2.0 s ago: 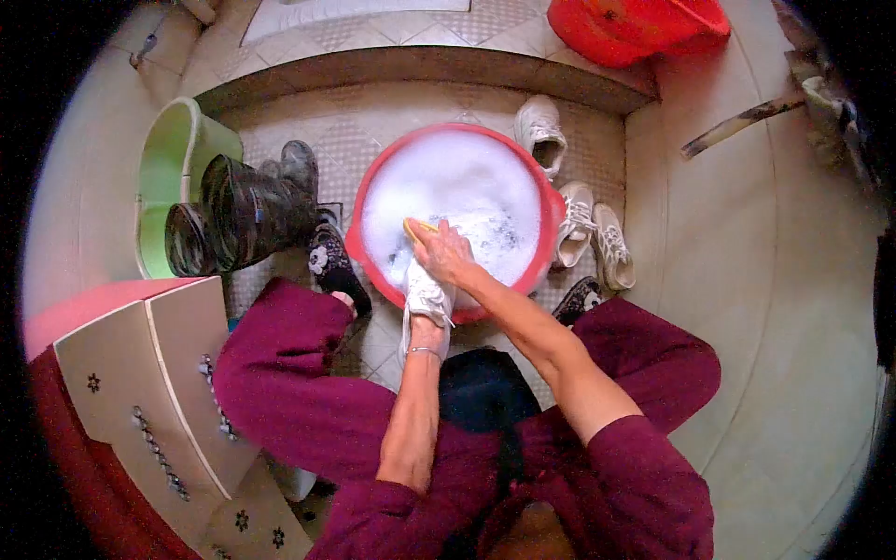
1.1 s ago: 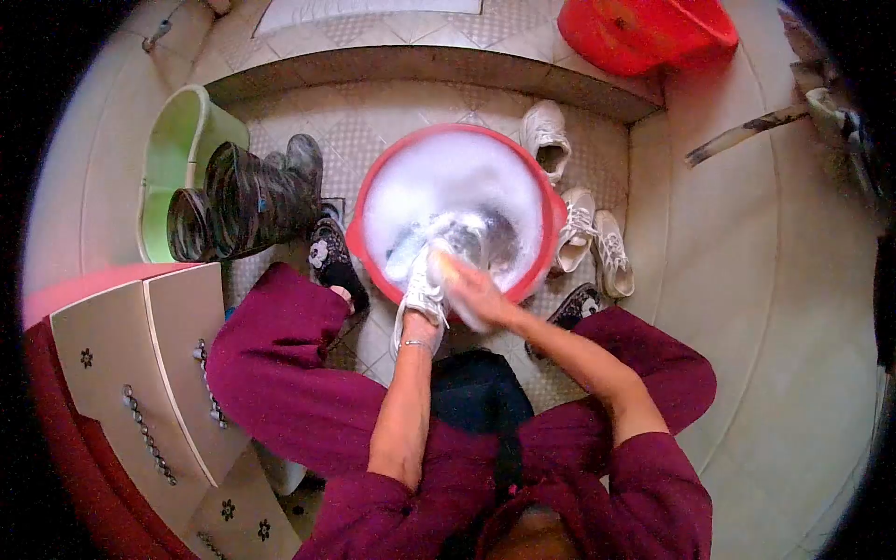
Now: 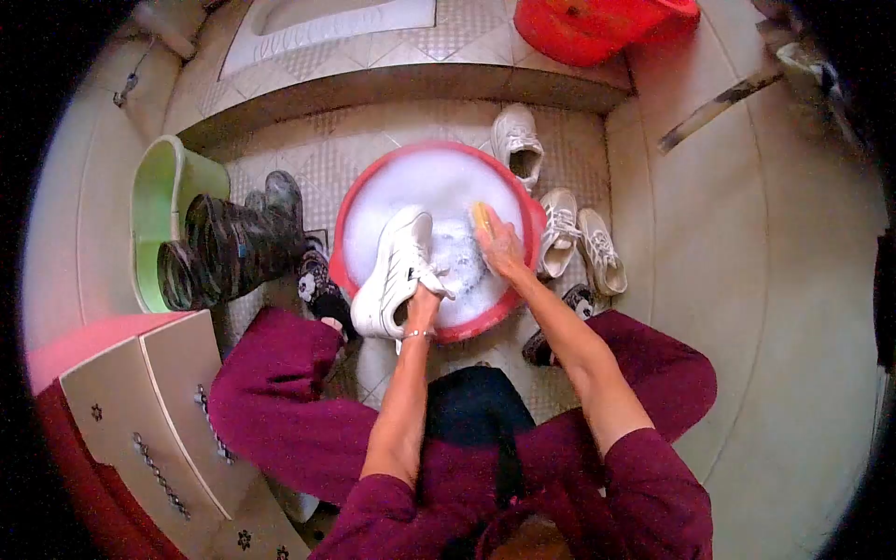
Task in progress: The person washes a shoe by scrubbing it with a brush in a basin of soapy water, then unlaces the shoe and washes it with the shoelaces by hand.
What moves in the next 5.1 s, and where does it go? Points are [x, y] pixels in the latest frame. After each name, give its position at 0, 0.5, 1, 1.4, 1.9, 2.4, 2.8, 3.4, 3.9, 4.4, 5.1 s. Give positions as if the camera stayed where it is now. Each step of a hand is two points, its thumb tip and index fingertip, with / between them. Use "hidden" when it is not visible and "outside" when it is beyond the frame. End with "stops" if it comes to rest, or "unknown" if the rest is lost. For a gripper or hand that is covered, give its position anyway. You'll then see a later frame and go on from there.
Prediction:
white sneaker: [391, 273] [408, 253] [422, 245] [433, 260] [430, 290] [431, 284] [424, 310] [424, 286] [424, 288] [398, 310] [404, 308]
yellow scrub brush: [484, 228] [497, 250] [468, 239] [453, 230] [427, 303] [423, 301] [425, 279] [432, 321] [437, 320] [440, 325] [409, 260]
left hand: [440, 283]/[433, 271] [436, 252]/[432, 238] [449, 253]/[444, 236] [429, 256]/[446, 242] [406, 300]/[432, 281] [417, 295]/[435, 283] [412, 285]/[434, 272] [408, 290]/[426, 275] [411, 295]/[426, 279] [382, 307]/[393, 287] [389, 303]/[406, 295]
right hand: [477, 234]/[487, 209] [476, 245]/[488, 235] [473, 240]/[482, 220] [442, 235]/[442, 201] [420, 308]/[423, 277] [419, 308]/[416, 279] [421, 287]/[423, 257] [431, 328]/[427, 295] [439, 334]/[427, 307] [437, 327]/[437, 299] [406, 272]/[406, 251]

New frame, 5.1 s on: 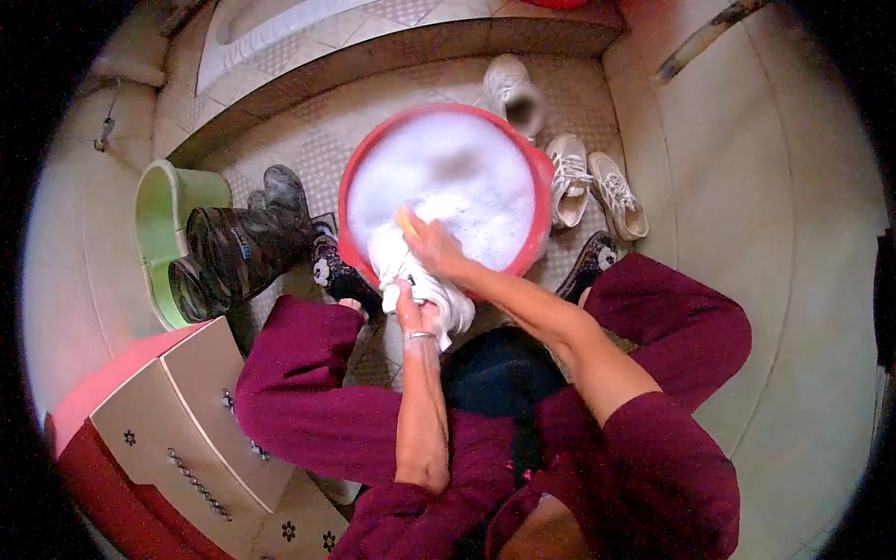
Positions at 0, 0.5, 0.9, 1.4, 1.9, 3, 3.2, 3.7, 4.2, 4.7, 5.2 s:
white sneaker: [417, 280] [416, 277] [417, 279] [415, 283] [403, 278] [428, 287] [425, 293] [403, 304] [415, 302] [409, 308] [406, 297]
yellow scrub brush: [413, 231] [415, 231] [414, 222] [408, 241] [419, 272] [450, 262] [443, 258] [452, 292] [461, 277] [459, 261] [464, 258]
left hand: [401, 277]/[418, 266] [393, 282]/[410, 267] [396, 282]/[414, 267] [390, 283]/[412, 260] [390, 285]/[413, 261] [434, 292]/[443, 284] [457, 306]/[436, 310] [414, 293]/[426, 288] [426, 289]/[440, 282] [410, 283]/[432, 264] [438, 259]/[454, 256]
right hand: [411, 244]/[409, 222] [412, 238]/[415, 214] [412, 231]/[417, 206] [404, 251]/[400, 227] [420, 283]/[407, 256] [445, 269]/[445, 245] [437, 261]/[440, 236] [450, 298]/[440, 272] [458, 280]/[447, 261] [453, 260]/[445, 246] [465, 261]/[462, 238]

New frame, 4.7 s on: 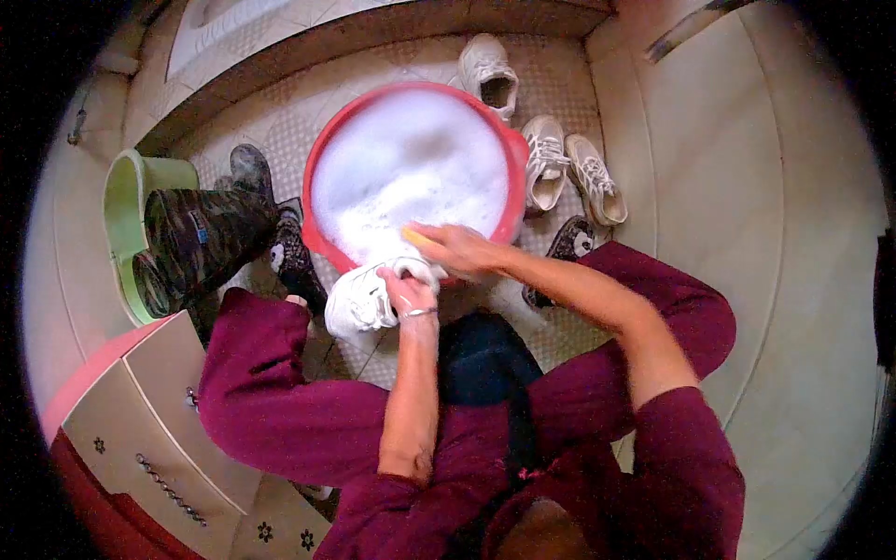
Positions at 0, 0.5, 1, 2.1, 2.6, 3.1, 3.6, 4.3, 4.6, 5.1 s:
white sneaker: [375, 294] [372, 282] [363, 289] [358, 299] [361, 297] [362, 293] [371, 283] [368, 280] stops
yellow scrub brush: [426, 244] [432, 240] [421, 247] [410, 244] [430, 255] [425, 256] [435, 250] [439, 274] [422, 256] [436, 278]
left hand: [375, 268]/[398, 248] [404, 242]/[421, 239] [379, 247]/[393, 239] [367, 240]/[389, 229] [376, 238]/[393, 231] [376, 239]/[399, 235] [398, 235]/[420, 239] [396, 235]/[420, 244] [392, 235]/[421, 243] [399, 236]/[426, 240]
right hand: [419, 243]/[411, 227] [433, 244]/[430, 220] [422, 256]/[417, 227] [399, 265]/[381, 238] [422, 275]/[404, 253] [418, 279]/[395, 253] [438, 273]/[418, 253] [442, 293]/[421, 273] [423, 271]/[412, 256] [437, 306]/[423, 284]

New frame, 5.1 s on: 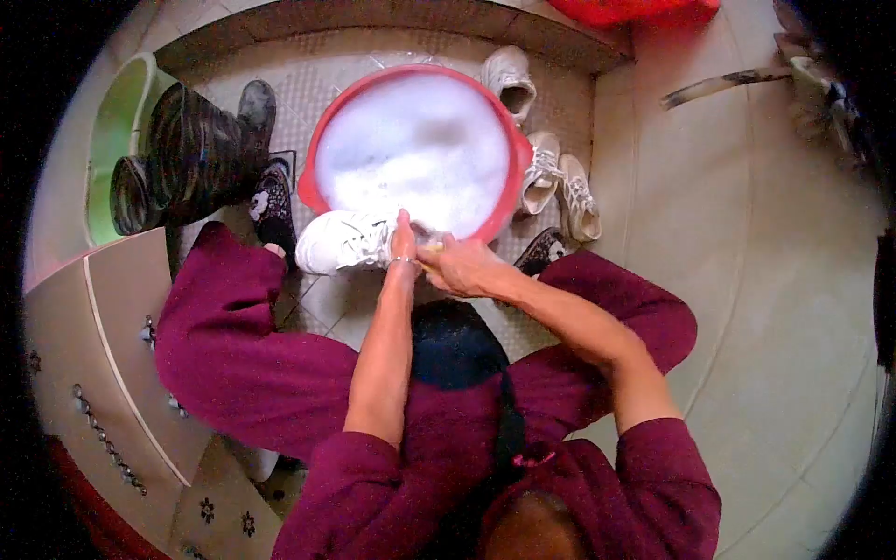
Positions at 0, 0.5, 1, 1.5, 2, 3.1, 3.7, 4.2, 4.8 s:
white sneaker: [357, 241] [356, 238] [356, 244] [356, 264] [359, 252] [383, 250] [370, 253] [384, 241] [381, 249]
yellow scrub brush: [438, 249] [433, 253] [444, 244] [409, 246] [409, 220] [401, 187] [389, 206] [379, 185] [363, 169]
left hand: [402, 206]/[424, 217] [400, 206]/[419, 219] [358, 219]/[380, 215] [373, 221]/[377, 218] [371, 212]/[378, 208] [347, 190]/[360, 186] [331, 192]/[340, 189] [371, 200]/[369, 199] [370, 231]/[360, 211]
right hand: [435, 276]/[424, 254] [431, 261]/[420, 239] [441, 259]/[445, 220] [404, 259]/[410, 221] [404, 227]/[406, 195] [398, 194]/[399, 163] [383, 211]/[390, 182] [374, 181]/[379, 163] [359, 169]/[355, 152]

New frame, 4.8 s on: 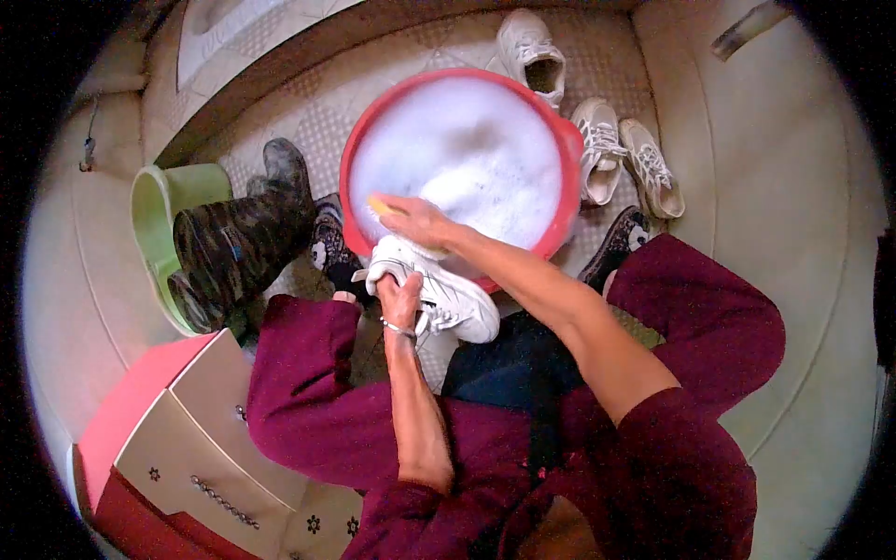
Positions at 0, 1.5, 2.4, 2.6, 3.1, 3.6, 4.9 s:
white sneaker: [434, 290] [438, 289] [427, 296] [436, 299] [445, 295] [448, 303] [478, 301]
yellow scrub brush: [392, 216] [449, 265] [428, 276] [395, 243] [422, 243] [434, 255] [477, 277]
left hand: [418, 277]/[405, 255] [420, 273]/[404, 248] [387, 258]/[416, 255] [382, 256]/[411, 240] [392, 267]/[411, 252] [433, 284]/[445, 282] [459, 279]/[489, 272]
right hand: [385, 220]/[380, 198] [450, 278]/[438, 246] [428, 291]/[427, 260] [385, 250]/[387, 221] [414, 247]/[405, 226] [418, 246]/[419, 227] [477, 286]/[464, 256]

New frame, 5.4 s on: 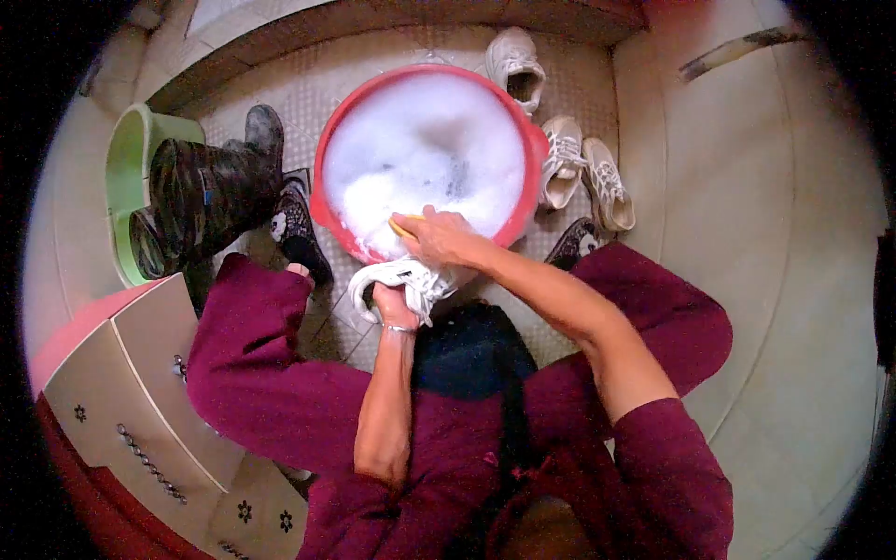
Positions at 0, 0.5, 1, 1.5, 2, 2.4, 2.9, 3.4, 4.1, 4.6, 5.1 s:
yellow scrub brush: [409, 234] [415, 229] [423, 225] [436, 230] [446, 252] [415, 250] [432, 255] [443, 260] [395, 242] [405, 245] [470, 234]
left hand: [386, 268]/[404, 255] [388, 267]/[410, 255] [389, 264]/[412, 254] [385, 269]/[406, 257] [403, 273]/[415, 265] [414, 282]/[416, 273] [413, 280]/[412, 270] [413, 280]/[411, 270] [399, 288]/[400, 280] [416, 278]/[414, 268] [399, 271]/[400, 258]
right hand: [409, 241]/[397, 219] [414, 240]/[403, 226] [424, 233]/[411, 216] [442, 242]/[424, 222] [438, 258]/[419, 241] [410, 252]/[399, 238] [421, 258]/[410, 242] [421, 256]/[410, 244] [393, 246]/[384, 231] [401, 249]/[392, 236] [467, 233]/[452, 213]

